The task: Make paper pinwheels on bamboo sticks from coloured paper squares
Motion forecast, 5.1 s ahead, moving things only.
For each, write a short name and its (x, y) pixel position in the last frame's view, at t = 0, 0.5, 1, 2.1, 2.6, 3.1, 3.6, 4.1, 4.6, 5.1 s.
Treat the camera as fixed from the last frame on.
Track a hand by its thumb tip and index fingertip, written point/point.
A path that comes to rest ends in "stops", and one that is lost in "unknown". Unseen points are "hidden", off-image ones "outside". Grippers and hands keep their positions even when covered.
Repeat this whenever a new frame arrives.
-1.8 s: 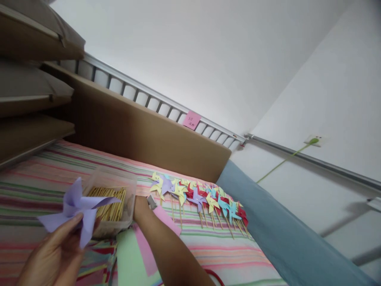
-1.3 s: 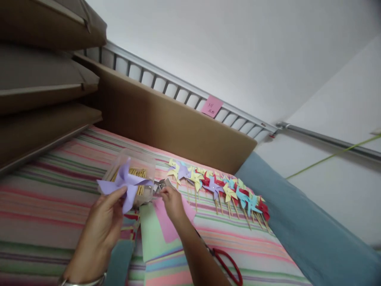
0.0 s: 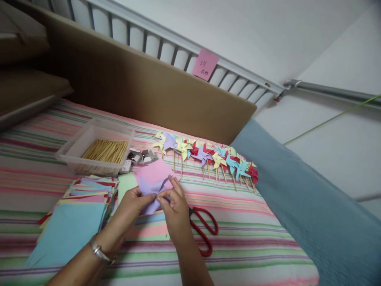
purple paper pinwheel: (155, 194) (154, 194) (154, 195) (158, 200) (156, 199) (159, 198) (156, 196) (146, 196) stops
right hand: (160, 198)/(157, 198) (161, 198)/(157, 201) (160, 199)/(158, 201) (162, 200)/(164, 201) (160, 200)/(164, 199) (163, 201)/(162, 200) (162, 200)/(162, 192) (156, 185)/(157, 183) (98, 160)/(95, 160) (96, 146)/(93, 148)

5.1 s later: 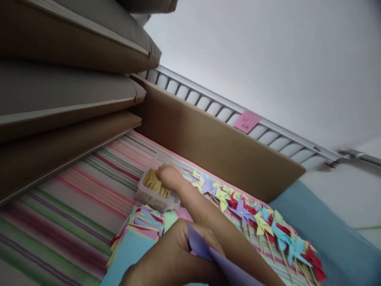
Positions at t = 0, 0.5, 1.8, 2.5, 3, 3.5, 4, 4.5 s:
purple paper pinwheel: (231, 265) (228, 265) (233, 273) stops
bamboo stick: hidden (229, 248) (238, 268) stops
right hand: (162, 179)/(158, 180) (231, 251)/(224, 250) (237, 266)/(236, 269) (238, 267)/(235, 267) (234, 264)/(232, 260) (238, 266)/(232, 261) (233, 265)/(231, 260) (234, 266)/(232, 261)

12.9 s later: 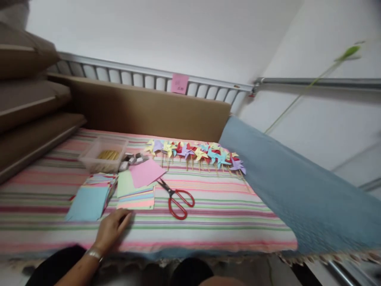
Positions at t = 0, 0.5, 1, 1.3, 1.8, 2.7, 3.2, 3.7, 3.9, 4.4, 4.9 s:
light blue paper square: (89, 203) (89, 203) (92, 202) (93, 202) (93, 202) (133, 213) (113, 205) (106, 199) (111, 202) (109, 205) (109, 208)
red-handled scissors: (174, 196) (174, 196) (174, 196) (174, 196) (174, 196) (174, 196) (173, 196) (177, 208) (182, 212) (151, 259) (147, 263)
left hand: (130, 217)/(131, 216) (130, 217)/(131, 220) (86, 208)/(74, 199) (93, 204)/(77, 197) (91, 205)/(78, 198) (132, 209)/(133, 208) (115, 204)/(111, 204) (108, 201)/(105, 198) (112, 202)/(112, 199) (110, 208)/(113, 200) (109, 210)/(112, 205)

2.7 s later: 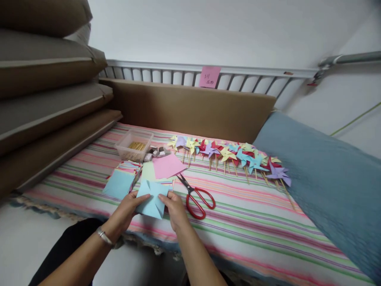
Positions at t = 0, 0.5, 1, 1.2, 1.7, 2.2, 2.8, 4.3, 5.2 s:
light blue paper square: (152, 199) (136, 187) (131, 180) (134, 184) (132, 186) (132, 188) (134, 191) (164, 216) (130, 195)
red-handled scissors: (193, 194) (191, 192) (195, 205) (200, 209) (165, 245) (161, 246) (161, 243) (187, 220) (161, 247)
left hand: (152, 195)/(153, 195) (138, 187)/(135, 187) (132, 183)/(130, 180) (135, 185)/(135, 182) (133, 189)/(136, 183) (132, 191)/(135, 187) (135, 193)/(137, 191) (164, 217)/(169, 214) (132, 195)/(133, 191)
right hand: (158, 194)/(155, 196) (196, 197)/(196, 189) (198, 210)/(200, 195) (197, 211)/(199, 197) (154, 247)/(155, 240) (149, 246)/(150, 242) (149, 245)/(150, 241) (173, 217)/(178, 203) (150, 249)/(150, 246)

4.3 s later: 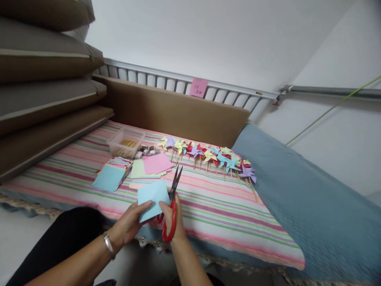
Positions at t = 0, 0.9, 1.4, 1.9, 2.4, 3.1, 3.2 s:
light blue paper square: (154, 200) (124, 183) (126, 184) (126, 184) (125, 192) (148, 201) (147, 201)
red-handled scissors: (172, 202) (150, 225) (150, 224) (150, 223) (168, 215) (167, 203) (165, 204)
left hand: (153, 201)/(157, 200) (125, 184)/(125, 181) (127, 185)/(127, 185) (127, 185)/(128, 185) (124, 192)/(125, 191) (148, 200)/(152, 197) (150, 200)/(152, 196)
right hand: (160, 202)/(165, 192) (139, 228)/(139, 227) (139, 227)/(139, 227) (139, 227)/(139, 228) (158, 219)/(158, 203) (156, 204)/(160, 193) (155, 204)/(158, 194)

